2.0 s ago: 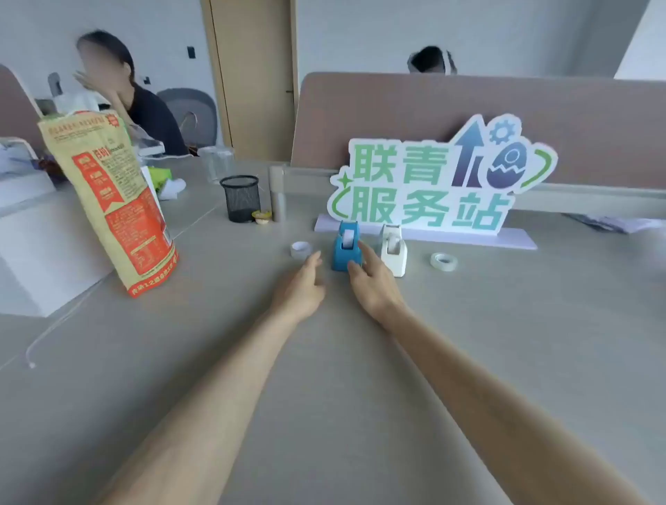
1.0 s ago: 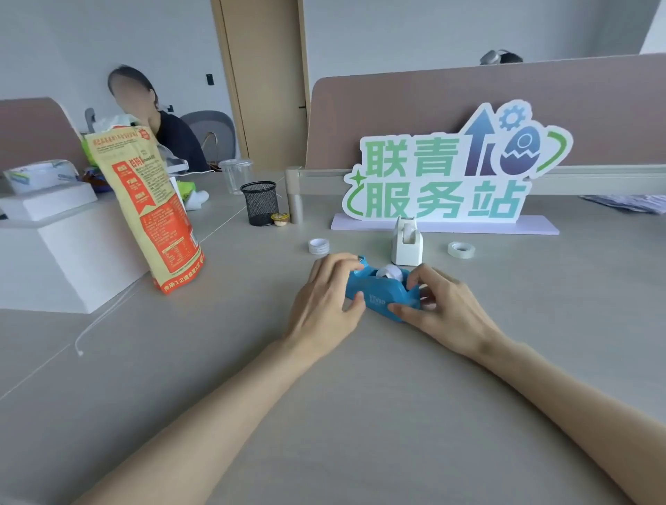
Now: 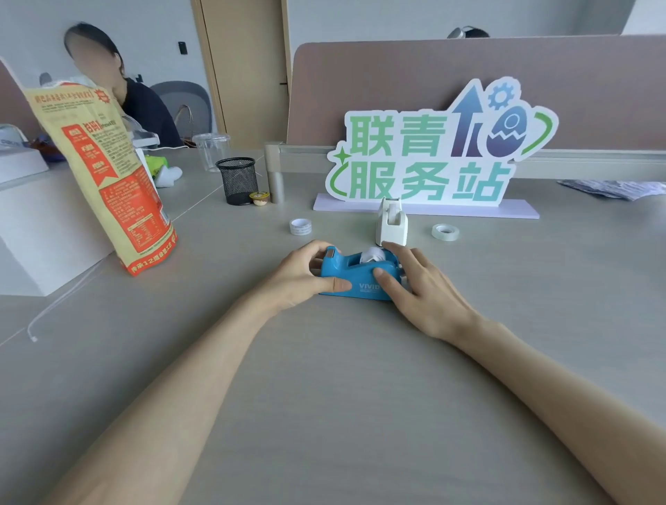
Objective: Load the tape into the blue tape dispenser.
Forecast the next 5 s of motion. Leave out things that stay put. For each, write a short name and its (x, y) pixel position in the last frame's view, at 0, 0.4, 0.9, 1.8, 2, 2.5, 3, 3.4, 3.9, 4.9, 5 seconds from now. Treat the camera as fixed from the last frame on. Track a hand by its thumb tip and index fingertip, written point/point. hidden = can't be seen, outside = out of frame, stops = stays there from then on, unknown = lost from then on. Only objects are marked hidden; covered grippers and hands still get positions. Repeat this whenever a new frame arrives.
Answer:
blue tape dispenser: (360, 277) (362, 279) (362, 279) (370, 250) stops
empty white tape core: (373, 255) (366, 257) (367, 259) (394, 272) (396, 273) (380, 286) (376, 287) (389, 288) (396, 281) (392, 285) (392, 285)
small white spindle: hidden hidden hidden (392, 272) (394, 272) (378, 286) (375, 288) (369, 287) (362, 286) stops
left hand: (349, 286)/(342, 258) (344, 279)/(341, 254) (345, 279)/(341, 255) (356, 258)/(340, 231) (331, 260)/(342, 244) (373, 286)/(374, 281) (374, 282)/(368, 280) (365, 303)/(384, 286) (361, 288)/(361, 279) (301, 241)/(297, 216) (297, 237)/(298, 220)
right hand: (379, 270)/(379, 245) (369, 254)/(360, 255) (379, 250)/(365, 257) (398, 261)/(394, 265) (400, 263)/(398, 264) (386, 283)/(385, 271) (376, 287)/(377, 277) (390, 284)/(380, 277) (400, 273)/(388, 268) (357, 286)/(353, 272) (362, 286)/(356, 279)

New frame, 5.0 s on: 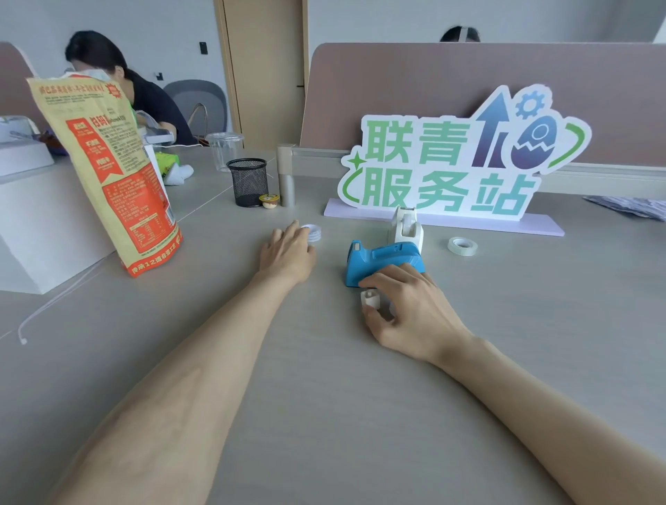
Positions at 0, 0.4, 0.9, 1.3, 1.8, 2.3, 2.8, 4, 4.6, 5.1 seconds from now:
clear tape roll: (311, 233) (323, 252) (360, 253) (385, 272) (390, 282) (389, 285) (388, 289) (397, 282) (403, 294) (398, 289)
small white spindle: (370, 299) (367, 294) (399, 277) (405, 285) (402, 285) (397, 287) hidden (401, 278) (406, 286) (402, 286)
left hand: (306, 244)/(307, 226) (318, 257)/(313, 251) (351, 252)/(348, 265) (381, 280)/(382, 284) (387, 291)/(388, 290) (384, 290)/(385, 290) (394, 294)/(387, 286) (397, 292)/(387, 266) (382, 279)/(387, 275) (401, 306)/(398, 266)
right hand: (372, 302)/(365, 293) (369, 295)/(362, 287) (401, 285)/(401, 275) (404, 290)/(401, 279) (397, 288)/(402, 281) (398, 287)/(401, 291) (400, 289)/(404, 277) (411, 280)/(393, 276) (409, 290)/(390, 288) (406, 287)/(391, 282)

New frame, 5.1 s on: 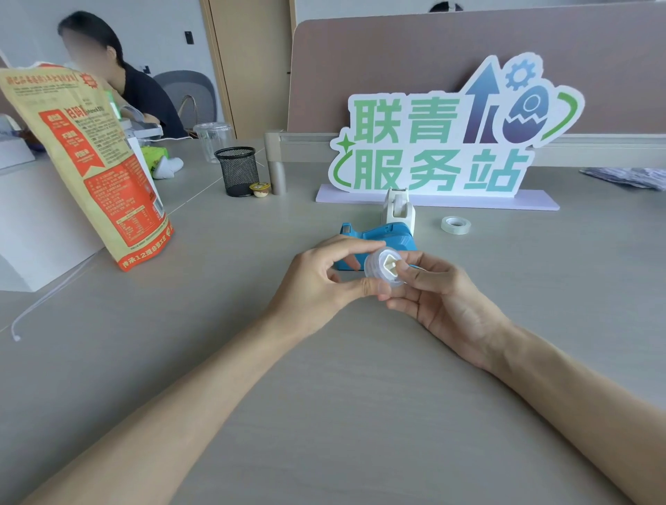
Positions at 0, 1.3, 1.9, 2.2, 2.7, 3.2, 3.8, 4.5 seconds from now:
clear tape roll: (385, 268) (384, 277) (375, 282) (377, 273) (382, 262) (377, 278) (371, 284) (369, 287)
small white spindle: (390, 264) (388, 270) (378, 281) (379, 273) (385, 261) (382, 279) (375, 286) (372, 291)
left hand: (390, 285)/(386, 245) (356, 274)/(375, 251) (385, 308)/(390, 257) (380, 297)/(375, 254) (375, 272)/(366, 250) (375, 301)/(381, 254) (372, 310)/(378, 266) (386, 322)/(371, 266)
right hand: (394, 266)/(379, 261) (396, 268)/(400, 276) (386, 276)/(391, 257) (388, 269)/(383, 251) (393, 266)/(378, 263) (388, 277)/(372, 266) (379, 286)/(370, 270) (375, 288)/(375, 266)

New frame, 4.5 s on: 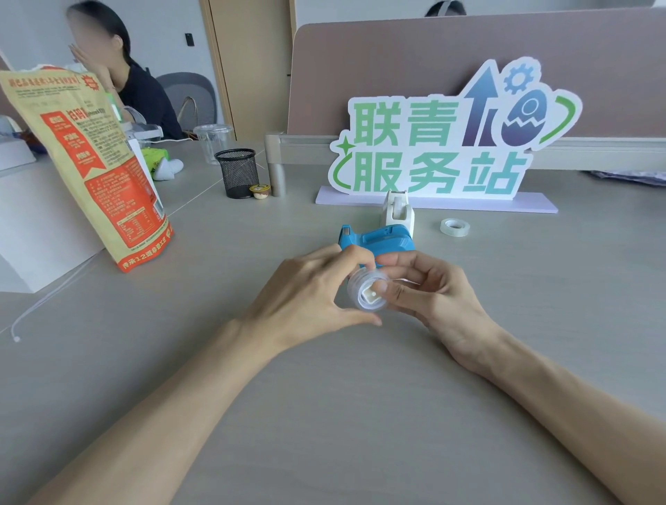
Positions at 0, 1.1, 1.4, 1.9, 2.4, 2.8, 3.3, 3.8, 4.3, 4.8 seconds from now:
clear tape roll: (368, 288) (379, 292) (375, 300) (370, 307) (377, 293) (383, 280) (386, 279) (380, 275) (397, 224) (395, 218)
left hand: (386, 323)/(371, 268) (366, 275)/(388, 271) (370, 281)/(388, 280) (370, 287)/(368, 289) (332, 268)/(340, 271) (347, 242)/(348, 262) (358, 260)/(355, 270) (353, 264)/(354, 251) (357, 213)/(353, 207) (354, 216)/(352, 213)
right hand: (375, 290)/(375, 268) (370, 295)/(382, 249) (366, 300)/(378, 249) (365, 312)/(371, 257) (363, 303)/(365, 267) (369, 287)/(377, 279) (372, 286)/(377, 272) (376, 281)/(384, 259) (401, 224)/(404, 212) (402, 217)/(403, 209)

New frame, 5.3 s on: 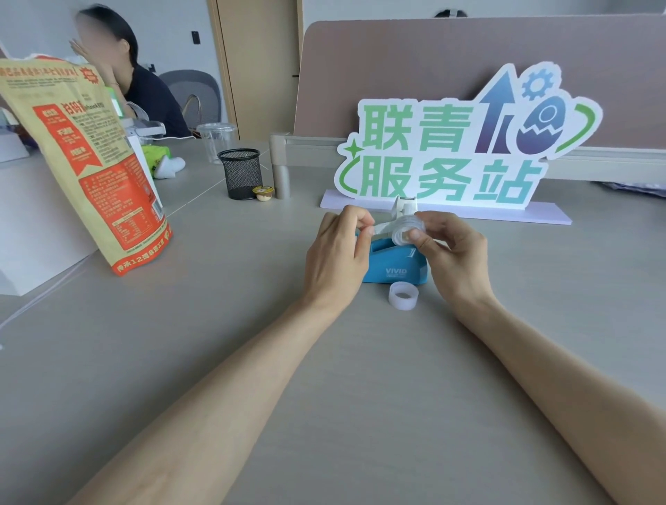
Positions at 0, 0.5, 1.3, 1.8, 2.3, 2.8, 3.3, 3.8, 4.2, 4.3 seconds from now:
clear tape roll: (407, 230) (399, 240) (398, 239) (397, 240) stops
left hand: (368, 226)/(365, 221) (370, 233)/(366, 222) (364, 234)/(359, 214) (361, 231)/(359, 207) (347, 226)/(340, 211) (321, 228)/(316, 213) (318, 227)/(311, 217) (320, 230)/(313, 220) (319, 235)/(314, 233) (322, 234)/(313, 235)
right hand: (412, 231)/(414, 223) (417, 233)/(410, 219) (407, 243)/(402, 235) (409, 244)/(400, 234) (410, 246)/(399, 232) (409, 245)/(400, 231) stops

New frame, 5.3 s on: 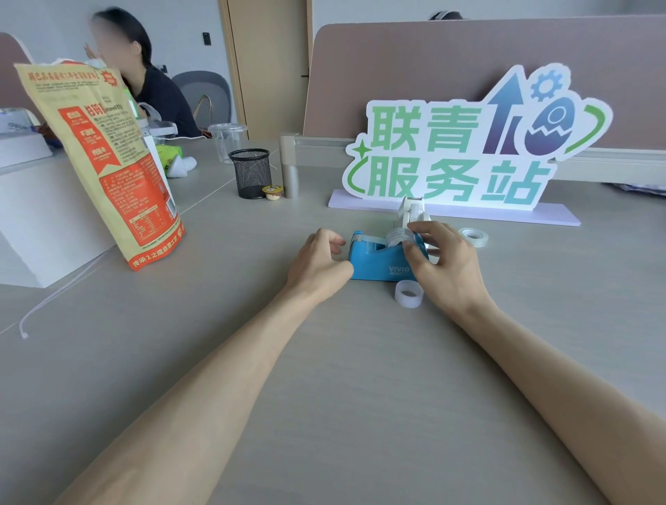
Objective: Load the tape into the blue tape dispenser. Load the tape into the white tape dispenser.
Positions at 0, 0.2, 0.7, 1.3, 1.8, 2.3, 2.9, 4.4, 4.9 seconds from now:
blue tape dispenser: (386, 260) (387, 260) (366, 250) (360, 241) (359, 219) stops
white tape dispenser: (413, 214) (413, 214) (413, 214) (413, 214) (413, 214) (413, 214) (413, 214) (421, 305) (422, 306)
empty white tape core: (409, 294) (409, 294) (409, 294) (409, 294) (409, 294) (409, 294) (354, 252) (332, 227) (332, 227)
clear tape roll: (400, 237) (400, 237) (372, 232) (359, 227) (359, 206) stops
left hand: (339, 269)/(342, 240) (368, 274)/(342, 229) (356, 256)/(344, 251) (371, 257)/(353, 228) (366, 231)/(353, 208) (363, 269)/(356, 257) (371, 258)/(357, 248) (385, 270)/(383, 238) (407, 317)/(398, 280)
right hand: (411, 243)/(407, 228) (409, 230)/(410, 237) (398, 237)/(393, 228) (391, 250)/(388, 238) (388, 256)/(391, 234) (403, 249)/(401, 239) (417, 245)/(414, 232) (453, 318)/(431, 280) (434, 275)/(423, 271)

